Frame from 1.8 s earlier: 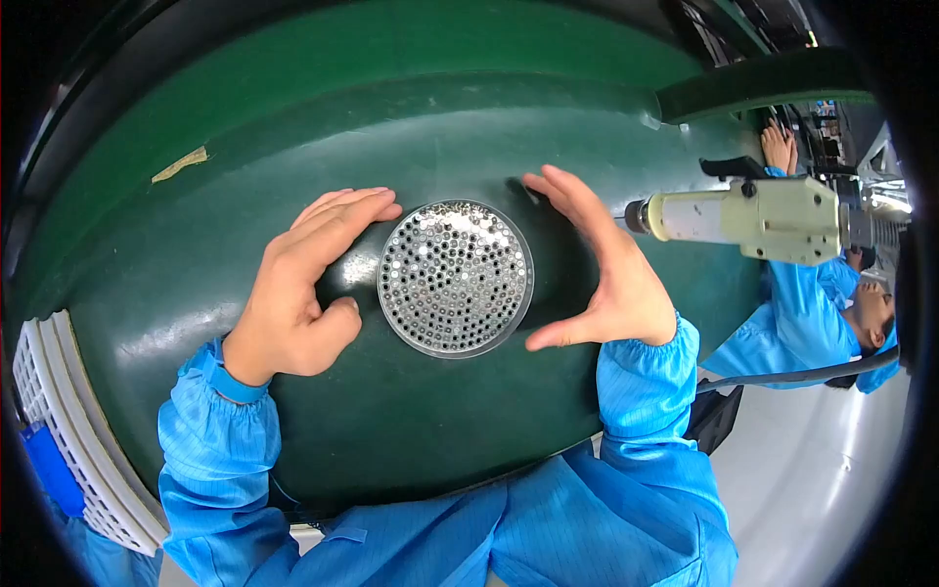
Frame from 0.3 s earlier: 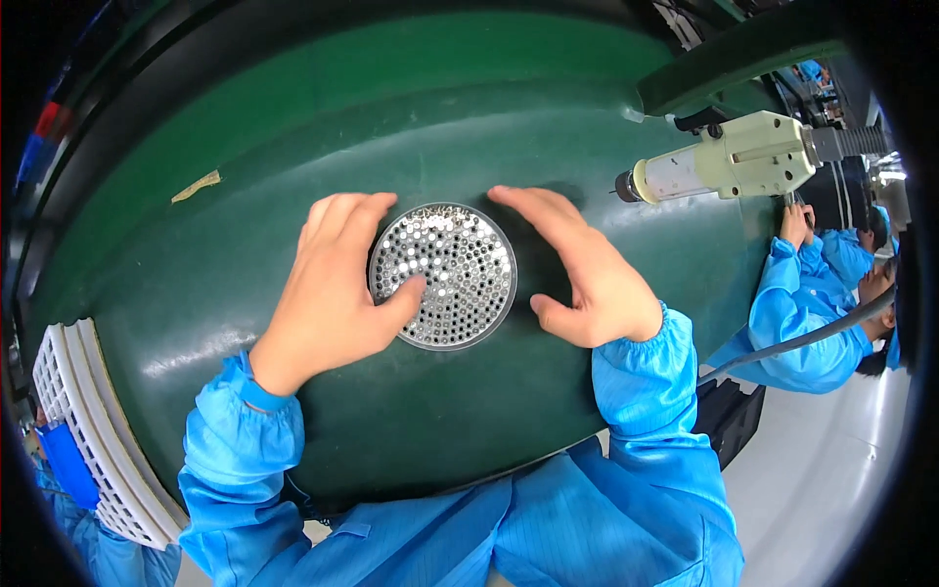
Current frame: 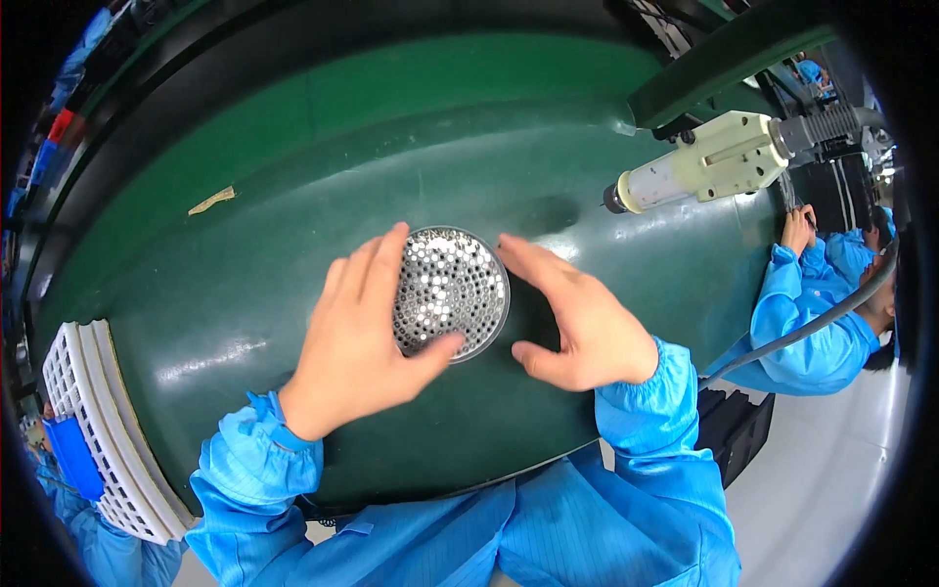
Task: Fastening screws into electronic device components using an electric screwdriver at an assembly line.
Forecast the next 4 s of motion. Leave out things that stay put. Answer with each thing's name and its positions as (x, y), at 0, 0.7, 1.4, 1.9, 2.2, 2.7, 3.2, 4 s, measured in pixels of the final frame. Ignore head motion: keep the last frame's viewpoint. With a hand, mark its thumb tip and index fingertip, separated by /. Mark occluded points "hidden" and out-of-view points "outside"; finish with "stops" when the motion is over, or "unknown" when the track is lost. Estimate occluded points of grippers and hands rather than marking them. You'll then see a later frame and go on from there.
round perforated metal screw tray: (443, 293) (468, 277) (469, 278) (472, 280) (472, 282) (472, 281) (491, 269) (491, 269)
cream electric screwdriver: (704, 163) (698, 178) (646, 289) (630, 280) (631, 284) (645, 289) (743, 315) (783, 345)
left hand: (438, 333)/(400, 227) (465, 357)/(473, 214) (438, 336)/(441, 218) (442, 344)/(443, 220) (442, 347)/(442, 221) (443, 343)/(442, 221) (576, 468)/(631, 407) outside
right hand: (531, 346)/(509, 237) (634, 200)/(641, 123) (597, 323)/(615, 246) (586, 308)/(605, 237) (580, 312)/(608, 239) (593, 317)/(627, 241) (708, 321)/(737, 242) (695, 304)/(729, 252)

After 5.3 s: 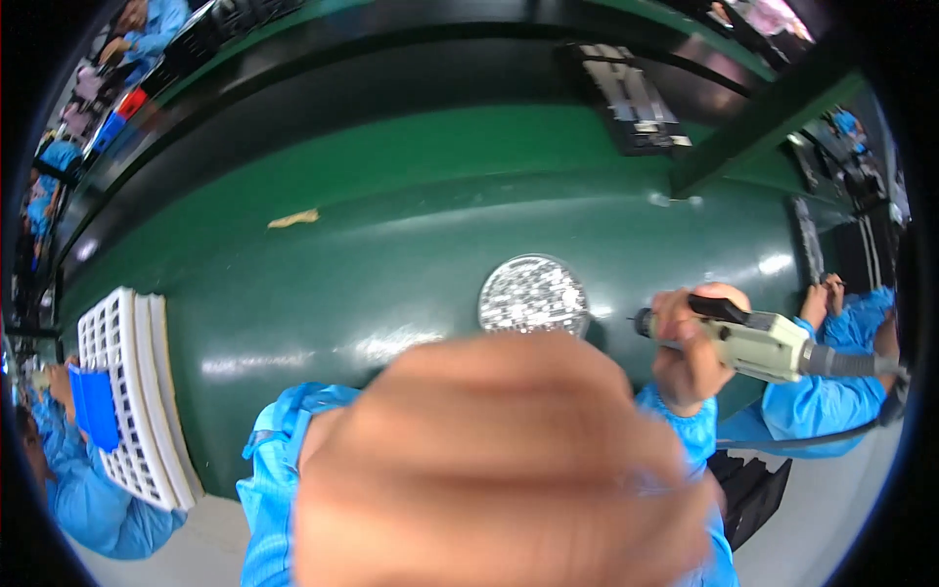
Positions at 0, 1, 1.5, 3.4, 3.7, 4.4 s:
cream electric screwdriver: (737, 340) (741, 303) (739, 311) (725, 319) (685, 383) (585, 451)
open tablet assembly with ribbon cables: (628, 95) (600, 90) (486, 122) (420, 313) stops
left hand: (650, 525)/(666, 505) (593, 157)/(606, 131) (417, 174)/(436, 141) (486, 434)/(487, 419) (490, 436)/(489, 429) (489, 439)/(500, 419)
right hand: (686, 329)/(706, 284) (706, 288)/(725, 257) (700, 297)/(719, 263) (690, 312)/(704, 265) (655, 393)/(685, 325) (545, 462)/(566, 422)

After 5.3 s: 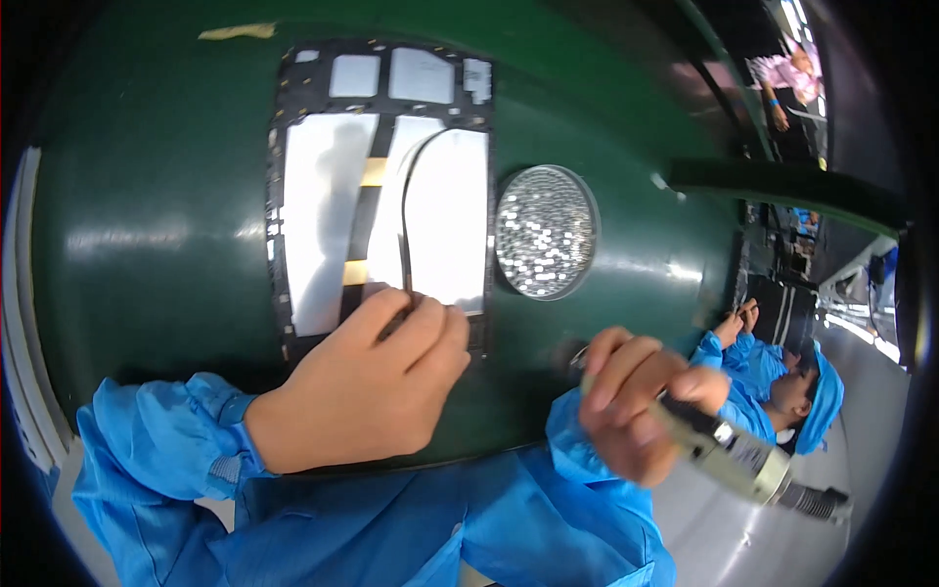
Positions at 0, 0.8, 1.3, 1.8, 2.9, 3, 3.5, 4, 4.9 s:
cream electric screwdriver: (700, 436) (722, 325) (709, 321) (723, 365) (626, 447) (628, 446) (730, 375) (715, 362) (705, 351)
open tablet assembly with ribbon cables: (383, 198) (377, 170) (381, 174) (383, 186) (407, 174) (407, 174) (419, 193) (451, 205) (459, 195)
left hand: (430, 379)/(445, 349) (413, 365)/(446, 345) (430, 365)/(449, 340) (413, 373)/(429, 349) (455, 337)/(463, 320) (452, 343)/(459, 326) (432, 354)/(432, 337) (408, 343)/(427, 334) (415, 360)/(430, 341)
right hand: (642, 431)/(695, 379) (669, 313)/(702, 271) (657, 310)/(685, 269) (705, 366)/(743, 313) (529, 424)/(578, 390) (524, 427)/(576, 390) (689, 359)/(729, 316) (685, 351)/(715, 311) (676, 340)/(703, 300)

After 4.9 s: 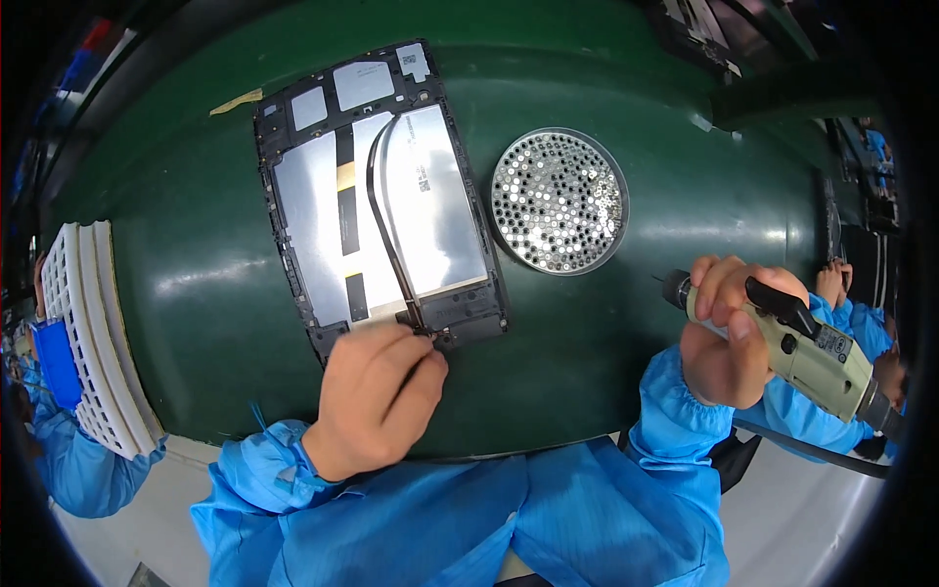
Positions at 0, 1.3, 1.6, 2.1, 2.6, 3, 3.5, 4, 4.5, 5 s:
cream electric screwdriver: (781, 342) (783, 334) (785, 330) (788, 314) (776, 282) (764, 262) (772, 233) (779, 205) (776, 195) (766, 205)
open tablet assembly with ribbon cables: (377, 201) (372, 213) (370, 206) (334, 71) outside stops
open tablet assembly with ribbon cables: (701, 29) (701, 29) (701, 29) (701, 29) (701, 29) outside outside (350, 226) (364, 223) (371, 211)
left hand: (428, 376)/(432, 356) (442, 363)/(444, 349) (419, 378)/(421, 367) (314, 208)/(323, 172) (552, 47)/(555, 8) (613, 40)/(619, 2) (355, 58)/outside (325, 343)/(344, 300) (433, 388)/(448, 366) (446, 367)/(458, 345)
right hand: (739, 329)/(771, 264) (744, 322)/(773, 255) (746, 317)/(772, 254) (739, 291)/(765, 246) (729, 257)/(755, 230) (725, 236)/(748, 215) (735, 222)/(768, 196) (752, 189)/(757, 143) (747, 183)/(746, 131) (736, 192)/(739, 142)

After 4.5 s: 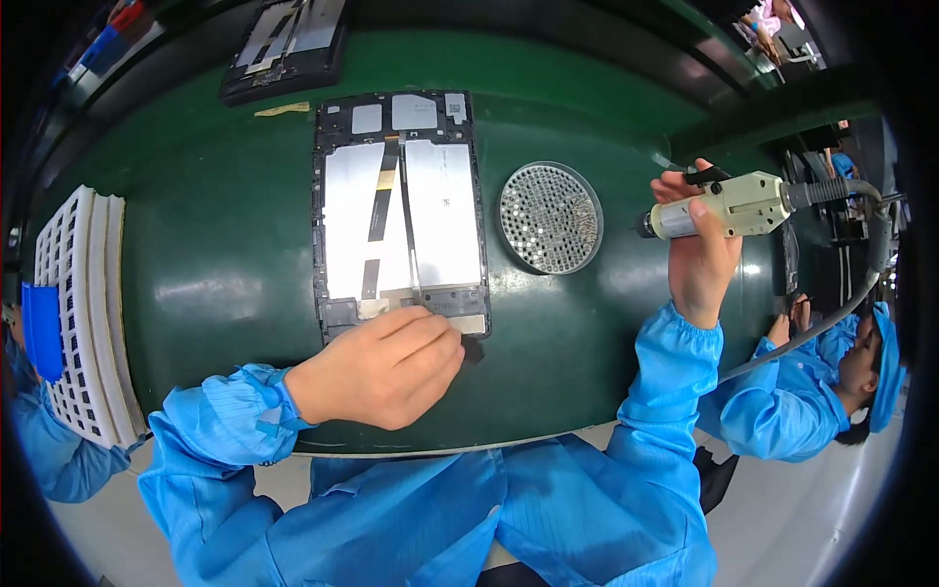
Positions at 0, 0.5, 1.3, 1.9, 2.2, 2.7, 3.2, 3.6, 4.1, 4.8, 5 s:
cream electric screwdriver: (722, 210) (713, 219) (728, 245) (688, 232) (683, 232) (698, 258) (615, 303) (611, 300) (645, 292) (688, 225) (683, 225)
open tablet assembly with ribbon cables: (401, 216) (401, 211) (407, 199) stops
left hand: (434, 372)/(449, 352) (445, 357)/(457, 336) (434, 345)/(460, 322) (457, 337)/(475, 306) stops
right hand: (695, 201)/(698, 162) (686, 209)/(691, 171) (702, 244)/(713, 181) (635, 230)/(662, 193) (633, 231)/(660, 194) (669, 264)/(707, 206) (564, 337)/(594, 274) (557, 327)/(586, 267) (592, 320)/(618, 256) (634, 220)/(657, 180) (632, 220)/(655, 181)

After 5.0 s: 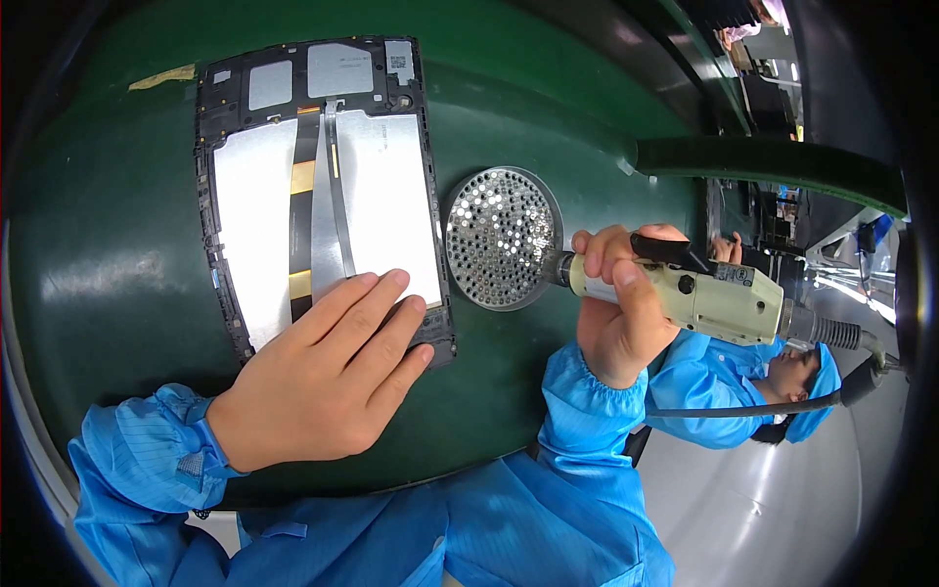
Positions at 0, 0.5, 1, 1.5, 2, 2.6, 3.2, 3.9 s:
cream electric screwdriver: (678, 291) (680, 297) (679, 297) (673, 283) (674, 296) (678, 305) (698, 378) (561, 469)
open tablet assembly with ribbon cables: (323, 203) (323, 200) (324, 200) (340, 200) (332, 201) (324, 203) (330, 206) (346, 218)
left hand: (391, 379)/(411, 350) (394, 378)/(411, 351) (395, 375)/(413, 351) (383, 373)/(410, 350) (386, 375)/(414, 354) (386, 385)/(416, 368) (390, 393)/(406, 374) (399, 382)/(407, 362)
right hand: (619, 271)/(654, 226) (620, 275)/(656, 229) (615, 277)/(654, 235) (611, 261)/(646, 225) (612, 268)/(651, 236) (618, 290)/(658, 250) (698, 396)/(747, 352) (537, 561)/(569, 508)

